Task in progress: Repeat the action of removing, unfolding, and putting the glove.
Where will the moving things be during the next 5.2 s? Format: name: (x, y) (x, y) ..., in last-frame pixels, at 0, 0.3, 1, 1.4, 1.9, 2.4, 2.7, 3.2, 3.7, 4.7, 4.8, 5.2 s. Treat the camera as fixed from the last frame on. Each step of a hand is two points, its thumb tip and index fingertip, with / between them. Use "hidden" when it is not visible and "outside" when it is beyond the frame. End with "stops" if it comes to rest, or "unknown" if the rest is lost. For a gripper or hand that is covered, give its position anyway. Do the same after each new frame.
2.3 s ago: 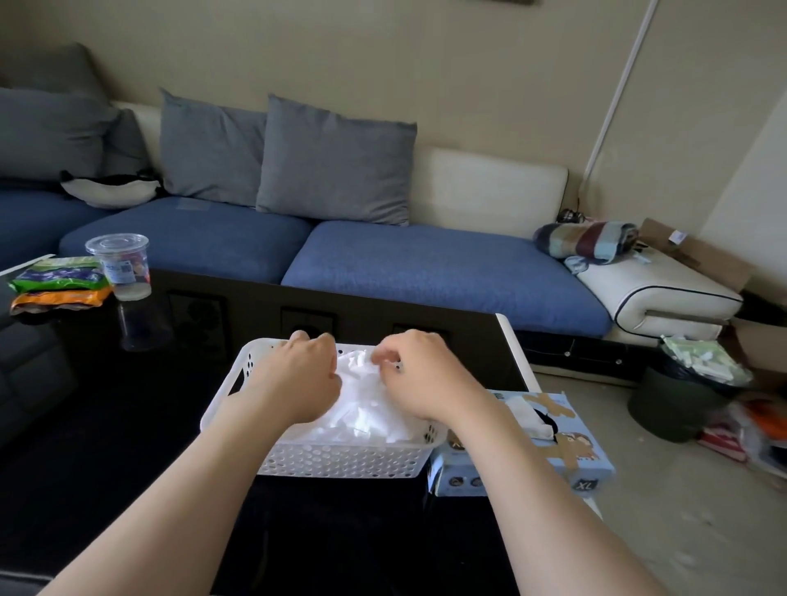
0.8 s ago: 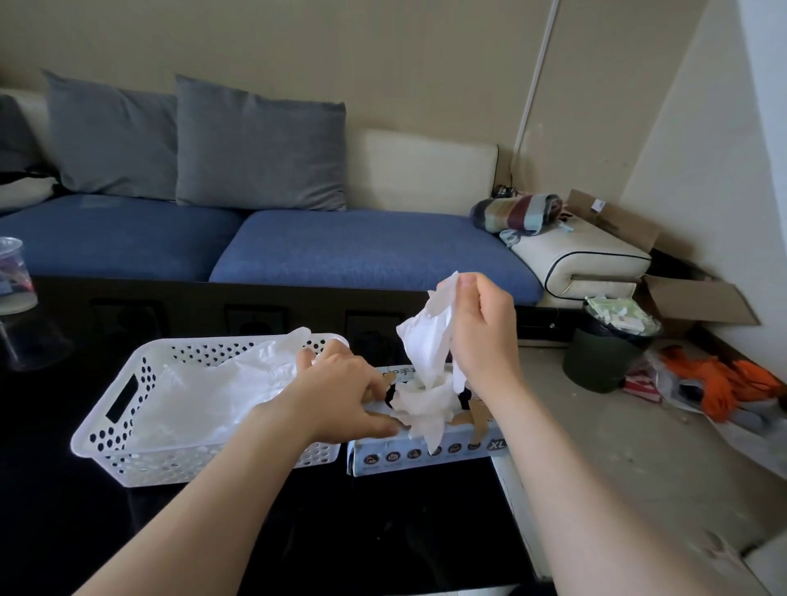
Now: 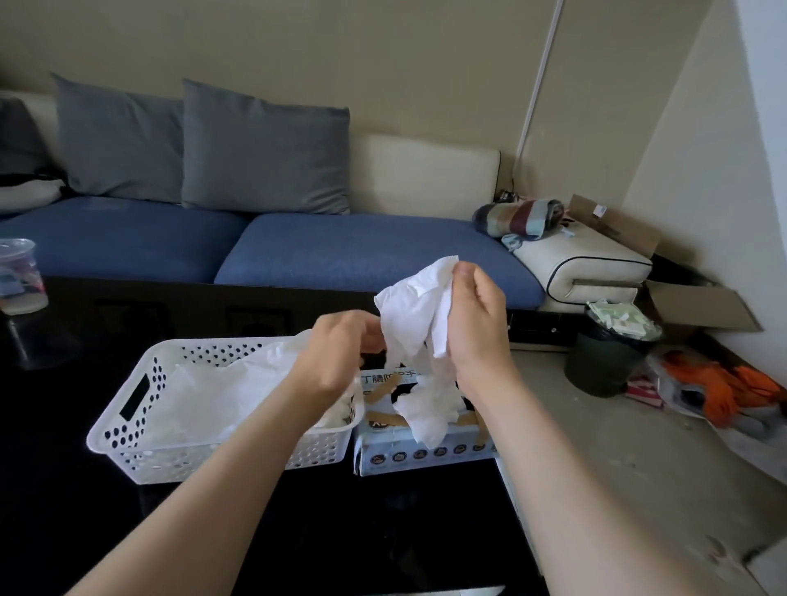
white disposable glove: (414, 315) (373, 335) (293, 370) (252, 379) (250, 393) (226, 391) stops
white disposable glove: (428, 408) (428, 408) (428, 408) (428, 408) (428, 408) (428, 408) (428, 408) (414, 388) (419, 374) (443, 317) (434, 325) (378, 343)
left hand: (363, 322)/(395, 337) (341, 294)/(338, 319) (230, 301)/(231, 332) (175, 340)/(165, 367) (216, 367)/(223, 339) (248, 365)/(269, 351) (329, 364)/(344, 365) (386, 374)/(389, 366) (405, 367)/(395, 369) (409, 373)/(414, 377) (393, 317)/(411, 341) (352, 288)/(373, 323)
right hand: (466, 266)/(449, 297) (409, 290)/(422, 314) (323, 343)/(328, 358) (292, 320)/(295, 325) (257, 380)/(255, 338) (305, 344)/(286, 342) (399, 398)/(373, 375) (421, 360)/(414, 359) (449, 339)/(447, 362) (485, 264)/(461, 278) (476, 267)/(454, 276) (428, 302)/(438, 308)

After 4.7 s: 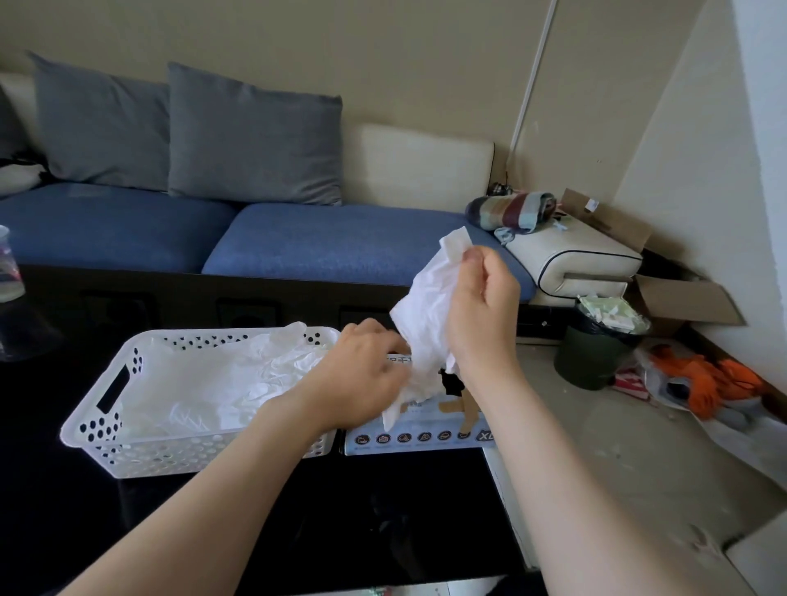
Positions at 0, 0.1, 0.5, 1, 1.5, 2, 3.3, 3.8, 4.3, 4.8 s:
white disposable glove: (430, 307) (421, 315) (357, 332) (227, 401) (169, 391) (161, 376) (219, 388) stops
white disposable glove: hidden (377, 403) (377, 403) (377, 403) (377, 403) (377, 403) (377, 403) (399, 387) (413, 355) (429, 300)
left hand: (398, 364)/(403, 369) (381, 308)/(400, 332) (339, 278)/(361, 314) (316, 302)/(326, 330) (258, 282)/(267, 297) (186, 322)/(170, 333) (290, 332)/(307, 333) (379, 372)/(385, 362) (368, 350)/(382, 349) (371, 343)/(389, 360)
right hand: (476, 254)/(451, 268) (467, 257)/(444, 266) (418, 292)/(427, 299) (314, 343)/(317, 343) (303, 350)/(301, 350) (282, 317)/(279, 326) (363, 347)/(357, 334) (397, 374)/(406, 371) (436, 319)/(448, 346) (469, 259)/(448, 279)

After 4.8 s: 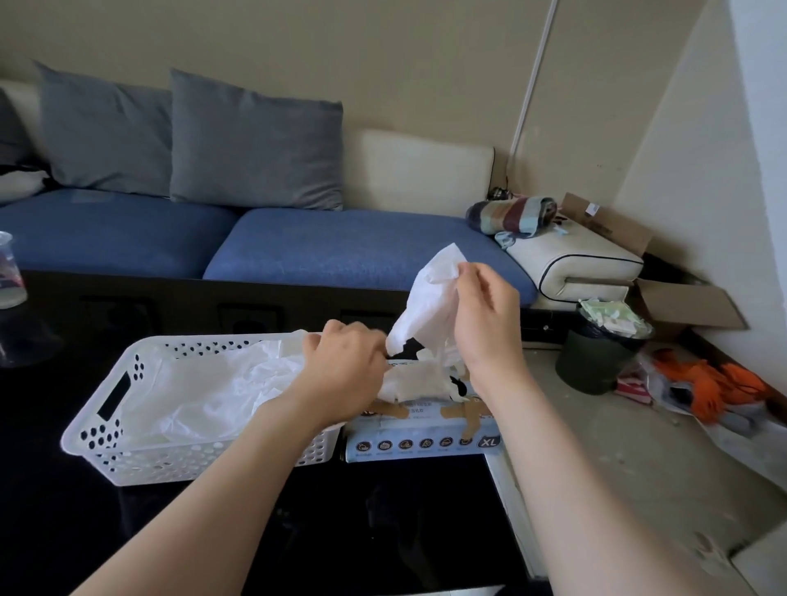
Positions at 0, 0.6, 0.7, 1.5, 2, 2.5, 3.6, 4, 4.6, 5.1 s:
white disposable glove: (430, 307) (298, 358) (278, 366) (196, 365) (170, 383) (203, 389) (199, 396) stops
white disposable glove: (416, 383) (416, 383) (416, 383) (416, 383) (416, 383) (416, 383) (410, 359) (425, 322) (343, 356) (294, 355)
left hand: (372, 349)/(390, 366) (330, 302)/(327, 315) (329, 298)/(328, 313) (198, 322)/(195, 334) (152, 363)/(142, 344) (242, 385)/(242, 363) (394, 353)/(387, 354) (408, 340)/(397, 309) (346, 293)/(348, 305) (271, 267)/(288, 293)
right hand: (470, 265)/(448, 285) (347, 284)/(331, 316) (319, 325)/(318, 341) (304, 320)/(308, 336) (278, 318)/(273, 301) (279, 364)/(266, 340) (426, 314)/(403, 318) (450, 285)/(449, 321) (355, 312)/(352, 323) (352, 325)/(348, 332)

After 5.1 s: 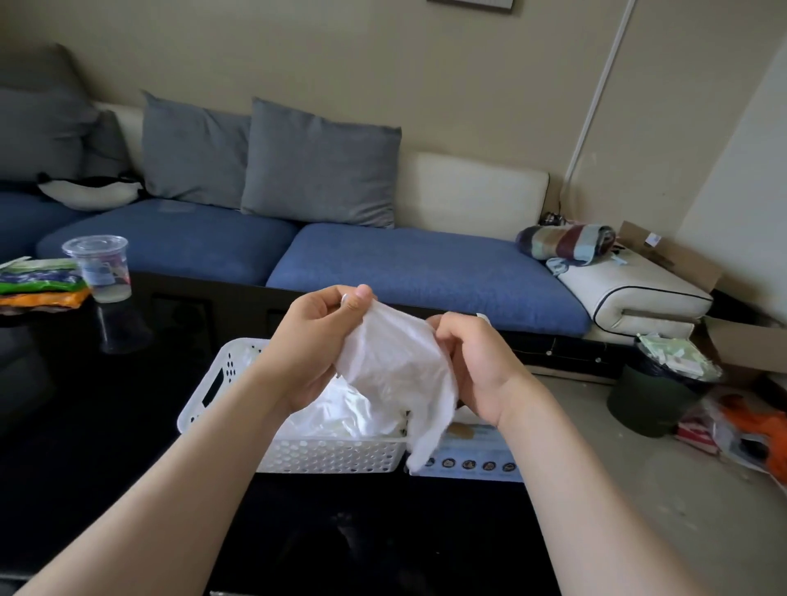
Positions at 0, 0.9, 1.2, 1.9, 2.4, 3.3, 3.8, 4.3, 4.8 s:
white disposable glove: (396, 369) (296, 380) (274, 385) (327, 394) stops
white disposable glove: (467, 415) (467, 415) (467, 415) (471, 414) (473, 413) (461, 375) (455, 384) (446, 394) (458, 396)
left hand: (367, 286)/(377, 310) (263, 342)/(249, 349) (274, 347)/(269, 328) (331, 360)/(320, 365) (411, 367)/(415, 377) (444, 355)/(448, 348) (447, 351)/(452, 363) (415, 365)/(442, 330) (434, 314)/(434, 343)
right hand: (433, 344)/(432, 351) (346, 329)/(359, 321) (318, 379)/(319, 347) (403, 372)/(365, 376) (491, 423)/(474, 407) (460, 355)/(458, 327) (462, 365)/(446, 328) (466, 347)/(460, 367) (446, 357)/(447, 363)

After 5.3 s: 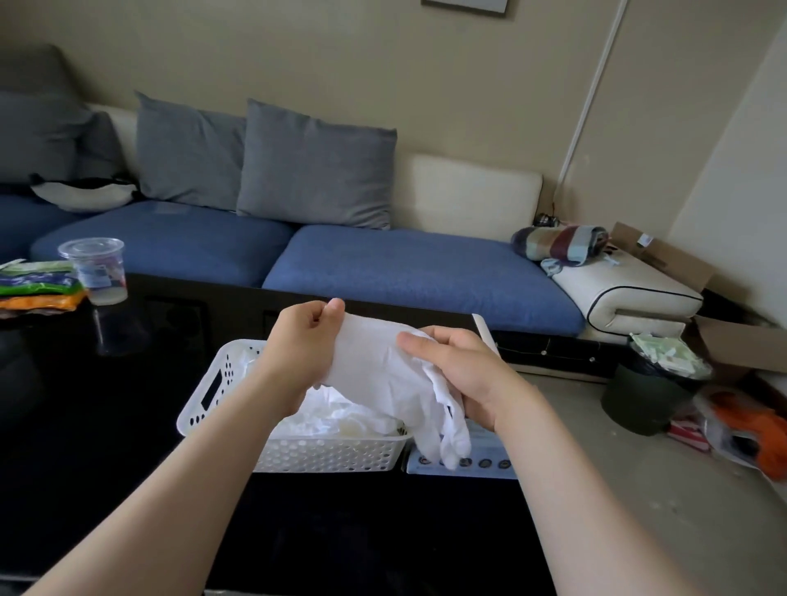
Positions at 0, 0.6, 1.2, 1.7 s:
white disposable glove: (387, 375) (320, 388) (333, 395) (337, 394)
left hand: (336, 297)/(333, 339) (252, 354)/(248, 366) (315, 386)/(317, 375) (338, 396)/(333, 359)
right hand: (396, 337)/(404, 353) (353, 343)/(355, 328) (387, 385)/(350, 384) (384, 404)/(348, 401)

